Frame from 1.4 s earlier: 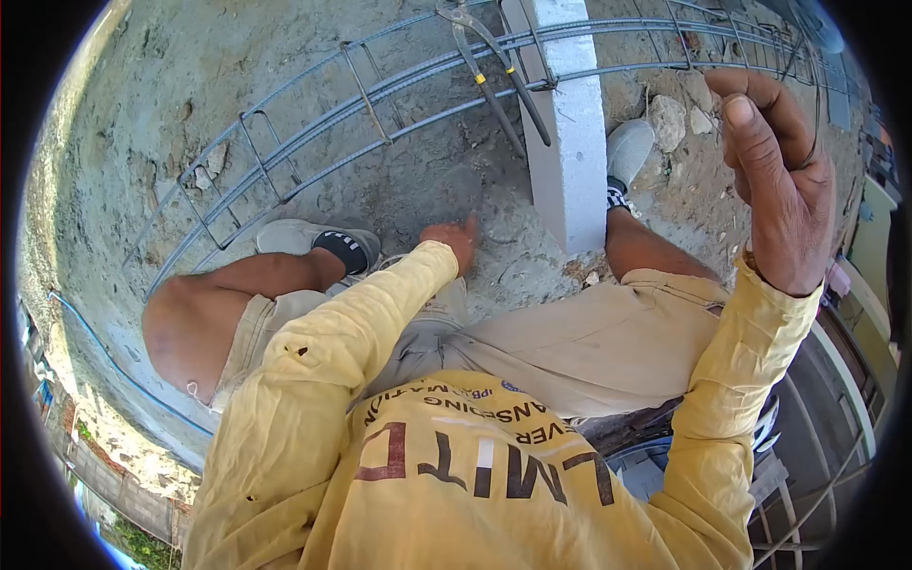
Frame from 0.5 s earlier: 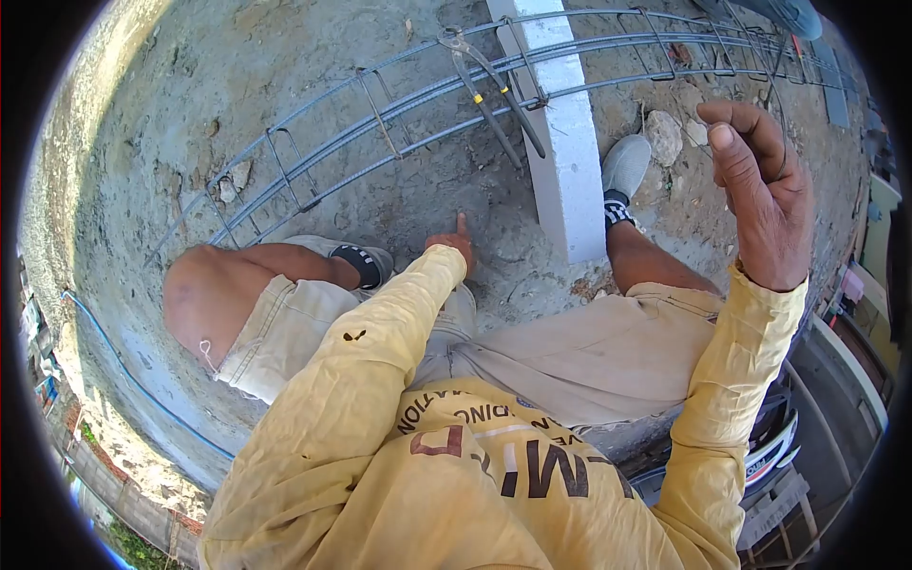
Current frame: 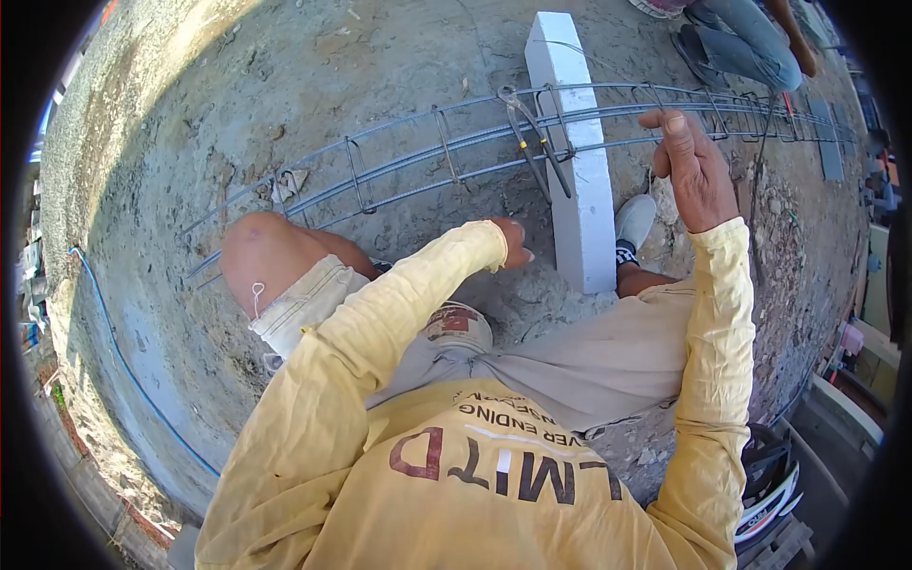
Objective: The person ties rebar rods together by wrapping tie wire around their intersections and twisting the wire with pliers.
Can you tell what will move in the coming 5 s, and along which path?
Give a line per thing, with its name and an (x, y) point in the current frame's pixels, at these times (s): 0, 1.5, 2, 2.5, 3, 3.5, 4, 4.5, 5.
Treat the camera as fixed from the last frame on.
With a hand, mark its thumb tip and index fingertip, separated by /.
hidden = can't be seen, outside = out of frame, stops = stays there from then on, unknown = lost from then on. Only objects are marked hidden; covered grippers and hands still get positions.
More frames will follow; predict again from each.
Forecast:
length of thin tie wire: (656, 107) hidden hidden hidden (443, 106) (436, 110) stops
left hand: (527, 260)/(512, 244) (427, 122)/(420, 114) (435, 95)/(426, 112) (445, 95)/(436, 109) (434, 89)/(434, 97) (424, 85)/(429, 92) (416, 122)/(416, 116) (430, 125)/(411, 117) (428, 121)/(415, 124)
right hand: (671, 117)/(650, 130) (527, 120)/(523, 115) (487, 138)/(487, 123) (462, 144)/(460, 131) (436, 108)/(455, 126) stops

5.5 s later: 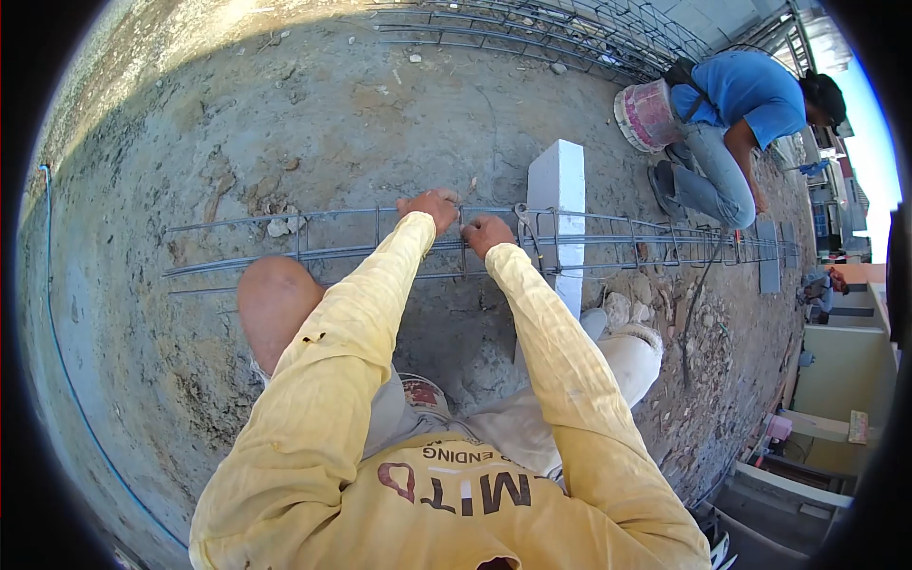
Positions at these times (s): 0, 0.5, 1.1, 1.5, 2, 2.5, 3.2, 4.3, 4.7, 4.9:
metal pliers with black and yellow handles: (532, 239) (532, 239) (532, 239) (532, 239) (532, 239) (532, 239) (530, 241) (483, 173) (475, 170) (467, 166)
length of thin tie wire: (463, 214) (572, 195) (480, 204) (460, 195) (523, 316) (491, 333) (491, 297) (464, 244) stops
left hand: (454, 212)/(454, 201) (453, 217)/(456, 204) (457, 211)/(455, 207) (455, 209)/(454, 204) (456, 212)/(455, 205) (458, 209)/(456, 207) (482, 198)/(466, 177) (502, 294)/(510, 276) (513, 302)/(517, 290) (511, 309)/(515, 297)
right hand: (463, 227)/(470, 232) (483, 207)/(482, 205) (493, 208)/(502, 204) (456, 196)/(460, 195) (479, 190)/(488, 191) (477, 237)/(479, 235) (525, 272)/(534, 254) (516, 208)/(504, 200) (502, 192)/(500, 193) (489, 184)/(496, 181)

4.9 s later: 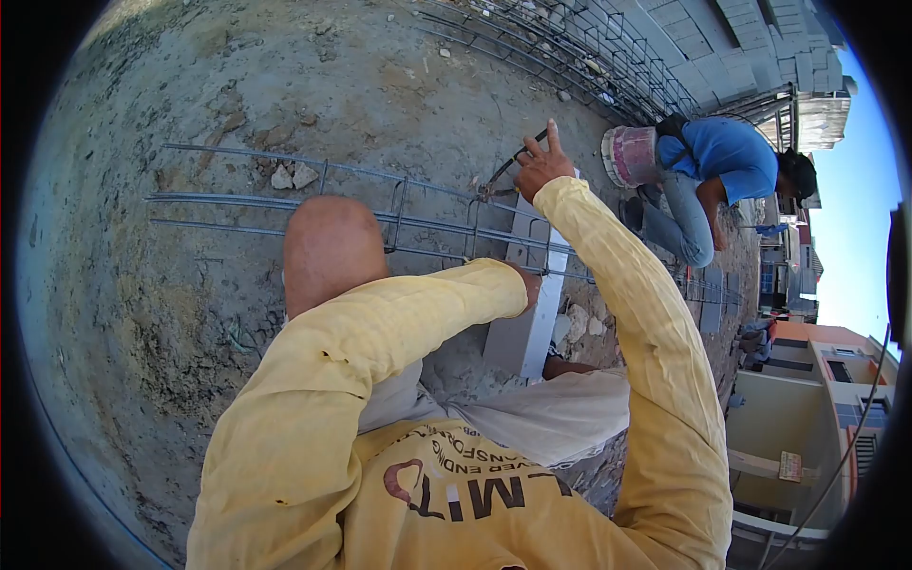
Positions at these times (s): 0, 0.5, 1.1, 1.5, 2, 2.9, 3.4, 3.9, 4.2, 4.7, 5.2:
metal pliers with black and yellow handles: (509, 164) (499, 169) (509, 188) (512, 194) (520, 188) (524, 189) (559, 203) (538, 196) (532, 193) (541, 201) (527, 184)
length of thin tie wire: (473, 239) (471, 242) (472, 248) (472, 247) (473, 249) (475, 238) (497, 188) (521, 134) (536, 100) (559, 143) hidden
left hand: (527, 293)/(525, 285) (510, 299)/(515, 289) (506, 309)/(512, 298) (505, 307)/(508, 298) (515, 325)/(512, 304) (527, 278)/(516, 267) (540, 215)/(528, 204) (517, 147)/(524, 133) (507, 154)/(530, 134) (545, 168)/(551, 135) (532, 148)/(531, 114)
right hand: (525, 184)/(527, 182) (525, 174)/(526, 175) (542, 209)/(545, 200) (543, 227)/(546, 210) (535, 210)/(549, 196) (549, 216)/(551, 195) (535, 213)/(551, 213) (541, 213)/(557, 209) (549, 229)/(563, 222) (545, 217)/(548, 188) (531, 196)/(557, 197)

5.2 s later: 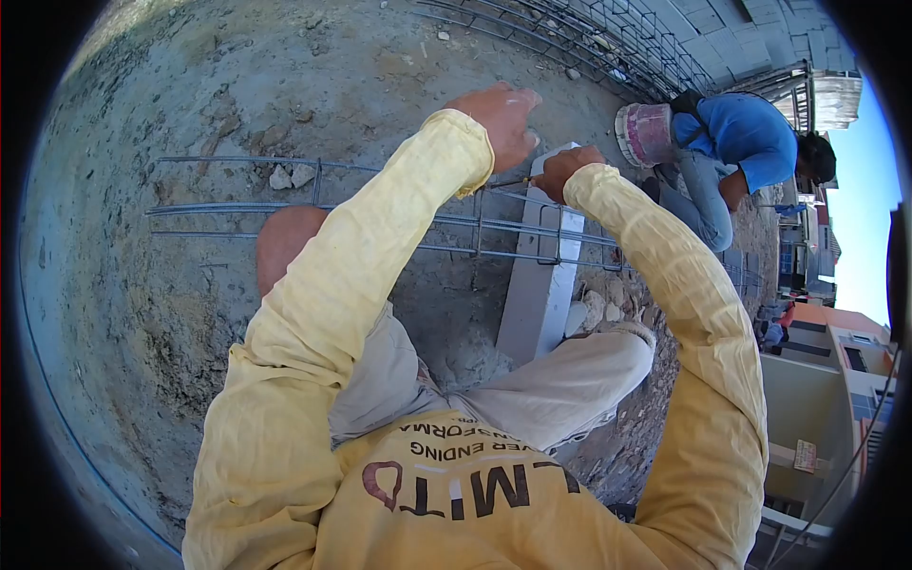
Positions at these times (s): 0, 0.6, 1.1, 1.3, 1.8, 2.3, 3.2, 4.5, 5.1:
metal pliers with black and yellow handles: (519, 181) (526, 195) (536, 190) (545, 189) (525, 195) (534, 194) (524, 184) (525, 198) (524, 205)
length of thin tie wire: hidden hidden hidden hidden (440, 351) (449, 218) (558, 91) hidden (552, 306)
left hand: (529, 137)/(526, 98) (523, 144)/(518, 112) (534, 161)/(531, 129) (530, 181)/(526, 152) (498, 237)/(500, 264) (505, 256)/(480, 249) (550, 135)/(525, 109) (523, 237)/(489, 224) (515, 225)/(497, 235)
right hand: (534, 186)/(563, 185) (548, 229)/(570, 224) (557, 197)/(555, 164) (557, 199)/(560, 179) (552, 210)/(561, 208) (533, 204)/(566, 205) (552, 204)/(558, 172) (552, 221)/(558, 193) (552, 219)/(558, 222)

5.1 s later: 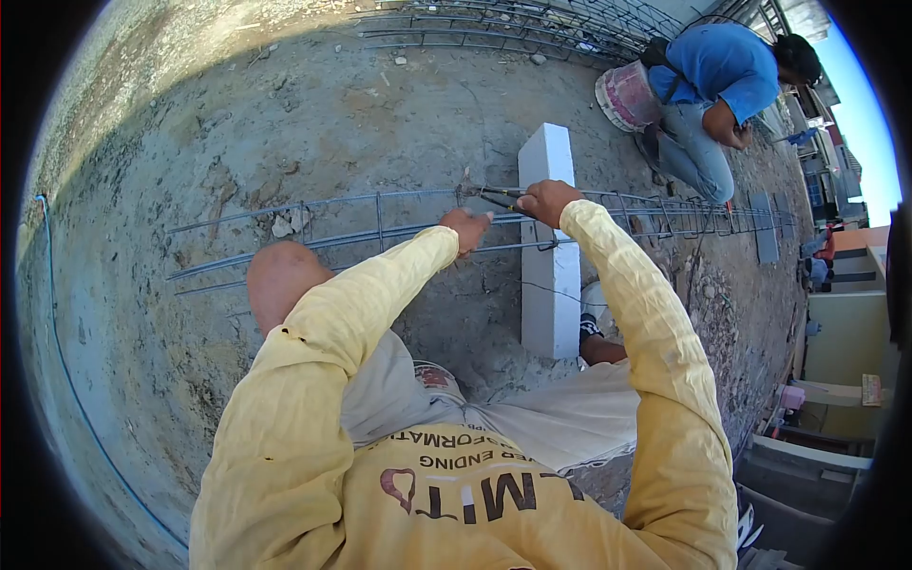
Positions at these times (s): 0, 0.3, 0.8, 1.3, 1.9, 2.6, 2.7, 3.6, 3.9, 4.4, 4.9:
metal pliers with black and yellow handles: (499, 197) (503, 202) (508, 232) (526, 231) (610, 202) (507, 222) stops
length of thin tie wire: (549, 289) (529, 313) hidden hidden hidden hidden hidden (510, 259) (463, 220) (505, 202) (481, 143)
left hand: (490, 217)/(479, 231) (483, 205)/(467, 212) (427, 171)/(425, 185) (418, 184)/(426, 186) (393, 169)/(400, 169) (426, 226)/(435, 223) (434, 225)/(444, 221) (468, 219)/(481, 215) (396, 143)/(409, 125) (397, 131)/(416, 114) (344, 123)/(375, 104)
right hand: (522, 202)/(533, 203) (526, 220)/(534, 220) (528, 261)/(536, 261) (519, 257)/(521, 258) (632, 261)/(621, 258) (493, 250)/(505, 237) (466, 256)/(465, 243) (525, 264)/(514, 255) (533, 282)/(526, 267) (596, 242)/(587, 218) (565, 153)/(552, 140)

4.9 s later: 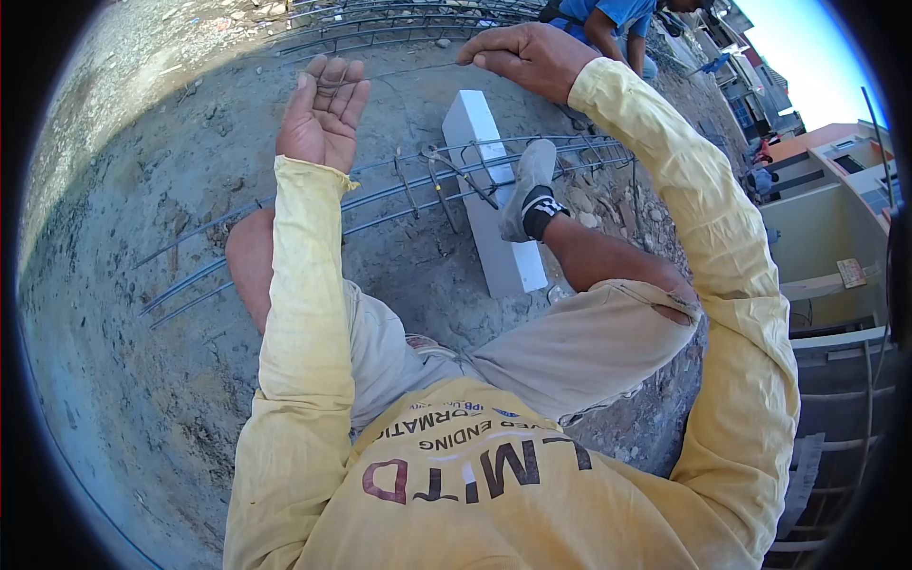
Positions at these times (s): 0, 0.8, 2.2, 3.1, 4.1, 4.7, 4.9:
length of thin tie wire: (413, 70) (402, 118) hidden (441, 144) (488, 131) (491, 131) (483, 127)
left hand: (303, 78)/(325, 62) (309, 230)/(288, 224) (225, 260)/(221, 269) (338, 219)/(333, 234) (330, 228)/(332, 236) (326, 226)/(319, 236) (354, 261)/(349, 272)
right hand: (478, 60)/(467, 59) (429, 109)/(419, 110) (444, 159)/(436, 162) (468, 152)/(462, 154) (445, 169)/(440, 169) (420, 171)/(417, 172) (408, 174)/(408, 176)

